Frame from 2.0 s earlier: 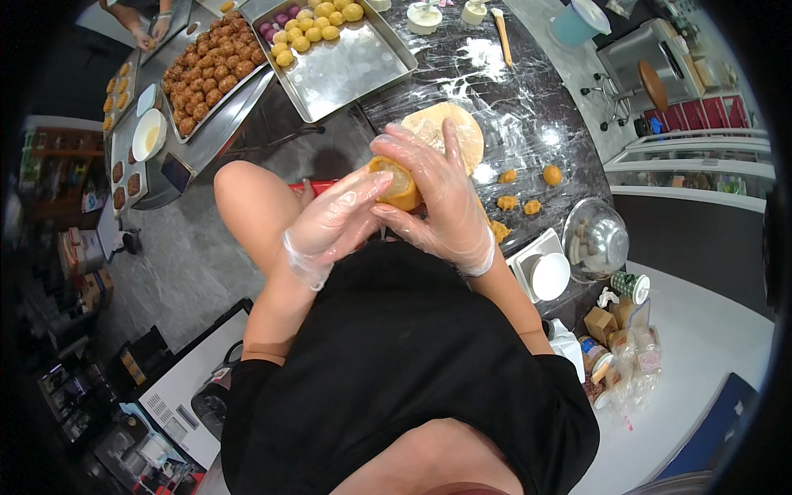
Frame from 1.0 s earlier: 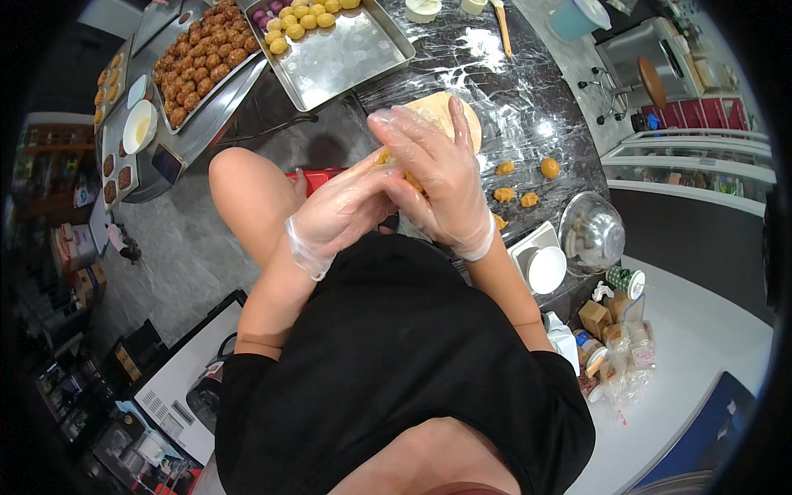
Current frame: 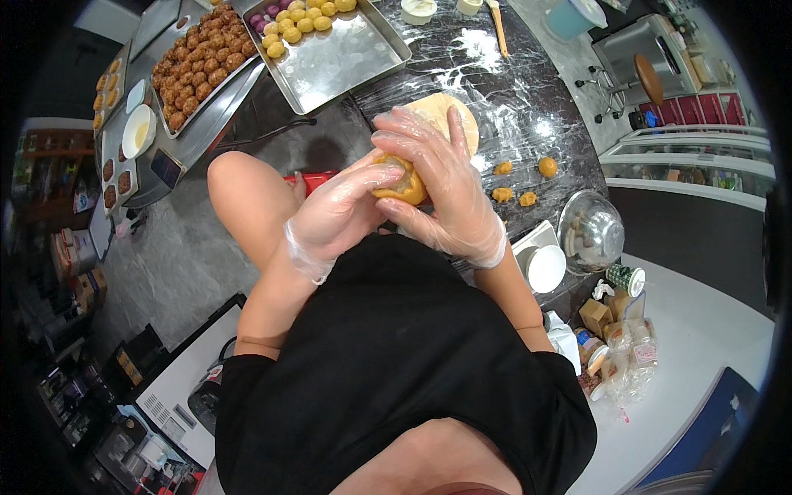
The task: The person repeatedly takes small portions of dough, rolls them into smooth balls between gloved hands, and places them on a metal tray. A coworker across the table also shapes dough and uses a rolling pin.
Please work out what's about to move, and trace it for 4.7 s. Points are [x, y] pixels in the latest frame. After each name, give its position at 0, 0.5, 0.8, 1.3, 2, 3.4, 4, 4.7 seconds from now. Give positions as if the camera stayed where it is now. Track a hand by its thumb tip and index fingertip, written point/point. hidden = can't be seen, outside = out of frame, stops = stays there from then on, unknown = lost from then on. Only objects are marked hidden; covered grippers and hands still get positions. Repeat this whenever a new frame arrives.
filled golden dough ball: [400, 178] [398, 177] [397, 160] [403, 158] [394, 148] [413, 158] [398, 142] [407, 138]
left hand: [389, 165]/[418, 139] [362, 131]/[410, 124] [368, 131]/[412, 120] [373, 129]/[410, 122] [368, 128]/[407, 117] [387, 136]/[425, 135] [366, 114]/[411, 108] [383, 112]/[415, 103]
right hand: [376, 211]/[380, 141] [377, 205]/[377, 137] [383, 181]/[404, 106] [371, 181]/[392, 110] [363, 172]/[386, 107] [391, 162]/[391, 115] [392, 156]/[395, 106] [398, 140]/[400, 95]

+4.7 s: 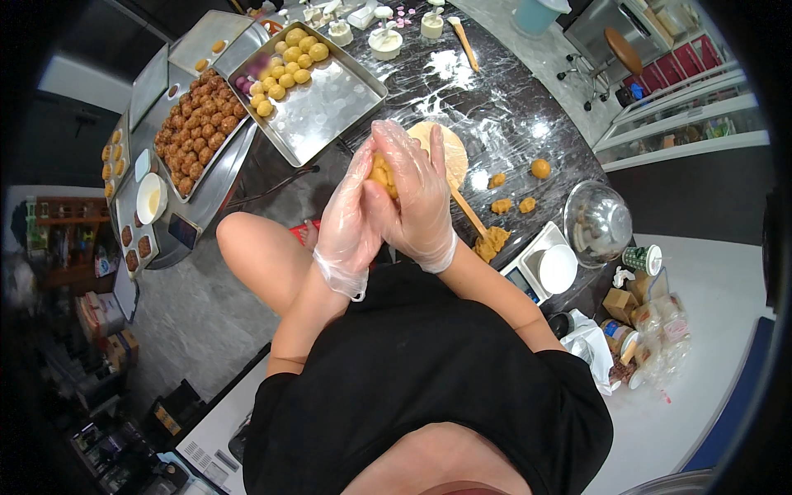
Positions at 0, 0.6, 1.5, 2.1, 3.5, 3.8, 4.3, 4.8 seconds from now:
filled golden dough ball: [385, 176] [385, 177] [392, 175] [413, 173] [391, 167] [397, 167] [386, 171] [383, 182]
left hand: [360, 157]/[388, 142] [363, 156]/[397, 142] [374, 151]/[399, 131] [374, 159]/[409, 140] [365, 153]/[394, 134] [360, 153]/[395, 133] [356, 157]/[386, 137] [353, 167]/[387, 149]
right hand: [376, 180]/[369, 139] [387, 159]/[370, 134] [391, 166]/[377, 134] [384, 199]/[393, 126] [391, 152]/[378, 115] [375, 177]/[377, 126] [392, 155]/[379, 117] [370, 165]/[351, 147]

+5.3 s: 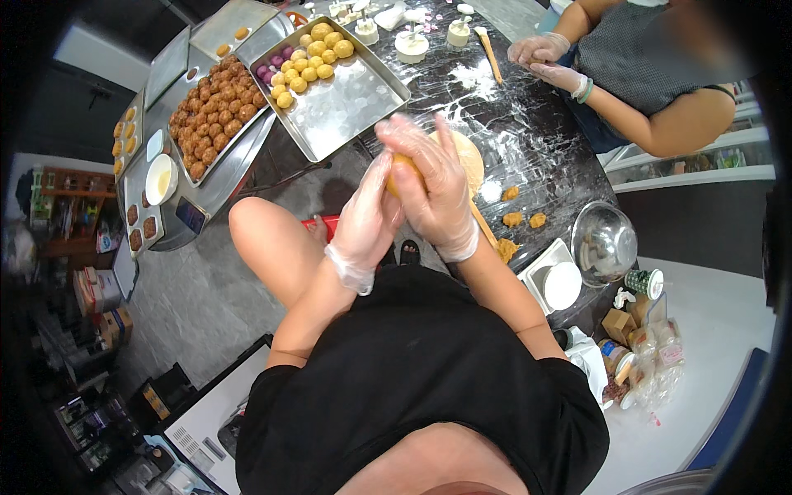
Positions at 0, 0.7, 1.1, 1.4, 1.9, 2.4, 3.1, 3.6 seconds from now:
filled golden dough ball: [403, 174] [409, 173] [408, 171] [414, 171] [425, 175] [424, 176] [423, 176] [411, 178]
left hand: [377, 156]/[408, 142] [389, 151]/[415, 135] [387, 151]/[415, 138] [385, 151]/[418, 139] [398, 150]/[431, 131] [402, 151]/[437, 144] [391, 143]/[434, 139] [380, 133]/[433, 128]
right hand: [396, 167]/[384, 137] [415, 152]/[395, 129] [420, 151]/[396, 129] [428, 136]/[398, 129] [402, 177]/[411, 130] [440, 150]/[421, 131] [439, 152]/[423, 126] [398, 197]/[396, 178]

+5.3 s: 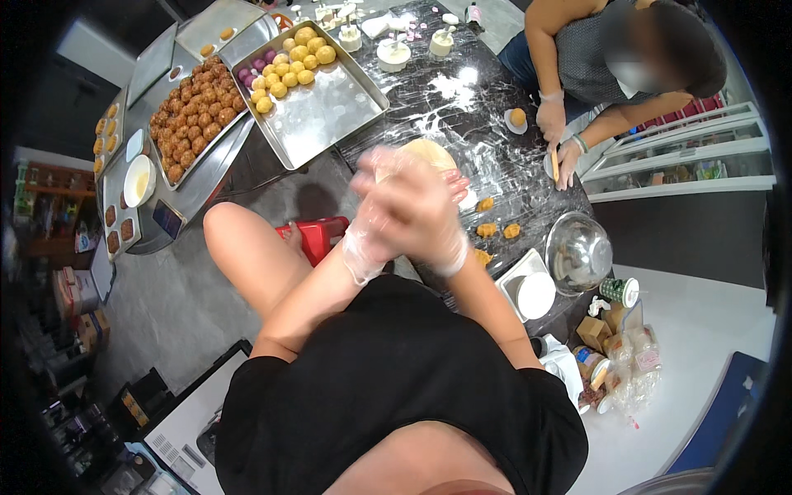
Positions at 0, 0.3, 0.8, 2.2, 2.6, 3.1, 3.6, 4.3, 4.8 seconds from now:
filled golden dough ball: hidden [418, 186] [431, 184] hidden [440, 182] [469, 173] [547, 208] stops
small golden dough portion: [511, 230] [511, 230] [511, 230] [511, 230] [511, 230] [511, 230] [511, 230] [437, 205] hidden
left hand: [372, 168]/[413, 164] [380, 150]/[429, 143] [394, 156]/[442, 158] [408, 168]/[453, 157] [391, 155]/[436, 153] [431, 153]/[476, 177] [382, 175]/[402, 183] [429, 186]/[450, 187] [415, 161]/[450, 158]
right hand: [385, 204]/[383, 179] [411, 195]/[410, 168] [413, 189]/[435, 142] [379, 208]/[380, 194] [418, 187]/[420, 159] [444, 163]/[449, 159] [519, 218]/[530, 209] [431, 195]/[440, 166] [409, 161]/[399, 135]

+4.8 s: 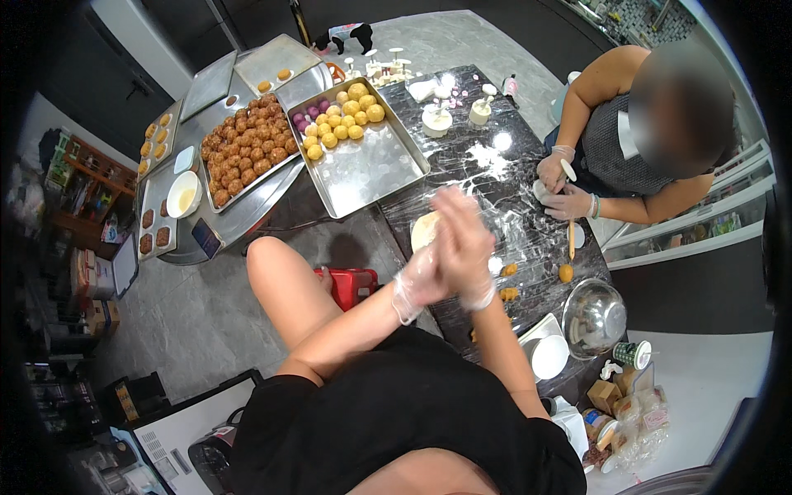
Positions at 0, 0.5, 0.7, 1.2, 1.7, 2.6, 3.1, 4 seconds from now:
small golden dough portion: hidden hidden hidden [497, 239] [528, 269] hidden hidden hidden
left hand: [448, 224]/[478, 223] [454, 225]/[479, 224] [444, 209]/[475, 211] [475, 222]/[503, 244] [469, 269]/[479, 254] [463, 277]/[477, 261] [480, 237]/[483, 214] [482, 251]/[488, 233]
right hand: [443, 224]/[436, 200] [451, 231]/[448, 205] [435, 253]/[429, 229] [477, 229]/[480, 228] [518, 266]/[526, 260] [478, 273]/[472, 283] [468, 280]/[468, 284] [463, 299]/[461, 306]

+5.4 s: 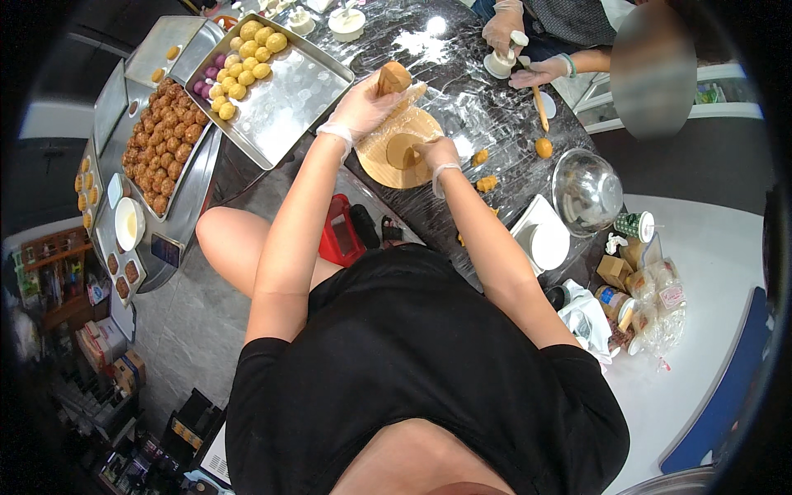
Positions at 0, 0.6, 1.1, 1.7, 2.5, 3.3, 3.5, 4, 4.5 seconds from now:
small golden dough portion: [405, 151] [400, 150] [497, 153] [346, 153] [244, 208] [224, 214] [217, 217] [219, 204] [254, 206]
round wooden dough press with lever: [398, 130] [399, 132] [403, 142] [399, 150] stops
pale yellow filling ball: [236, 43] [236, 43] [236, 43] [236, 43] [236, 43] [228, 37] [225, 35] [209, 200] [251, 199]
left hand: [402, 92]/[408, 80] [403, 95]/[406, 83] [441, 182]/[441, 171] [336, 134]/[362, 121] [232, 206]/[239, 187] [213, 215]/[223, 197] [204, 219]/[212, 201] [197, 207]/[204, 177] [285, 195]/[222, 160]
right hand: [413, 147]/[425, 150] [401, 147]/[407, 150] [506, 149]/[505, 144] [372, 175]/[361, 140] [254, 63]/[259, 56] [244, 46]/[244, 43] [221, 41]/[225, 30] [223, 211]/[205, 184] [295, 181]/[281, 163]

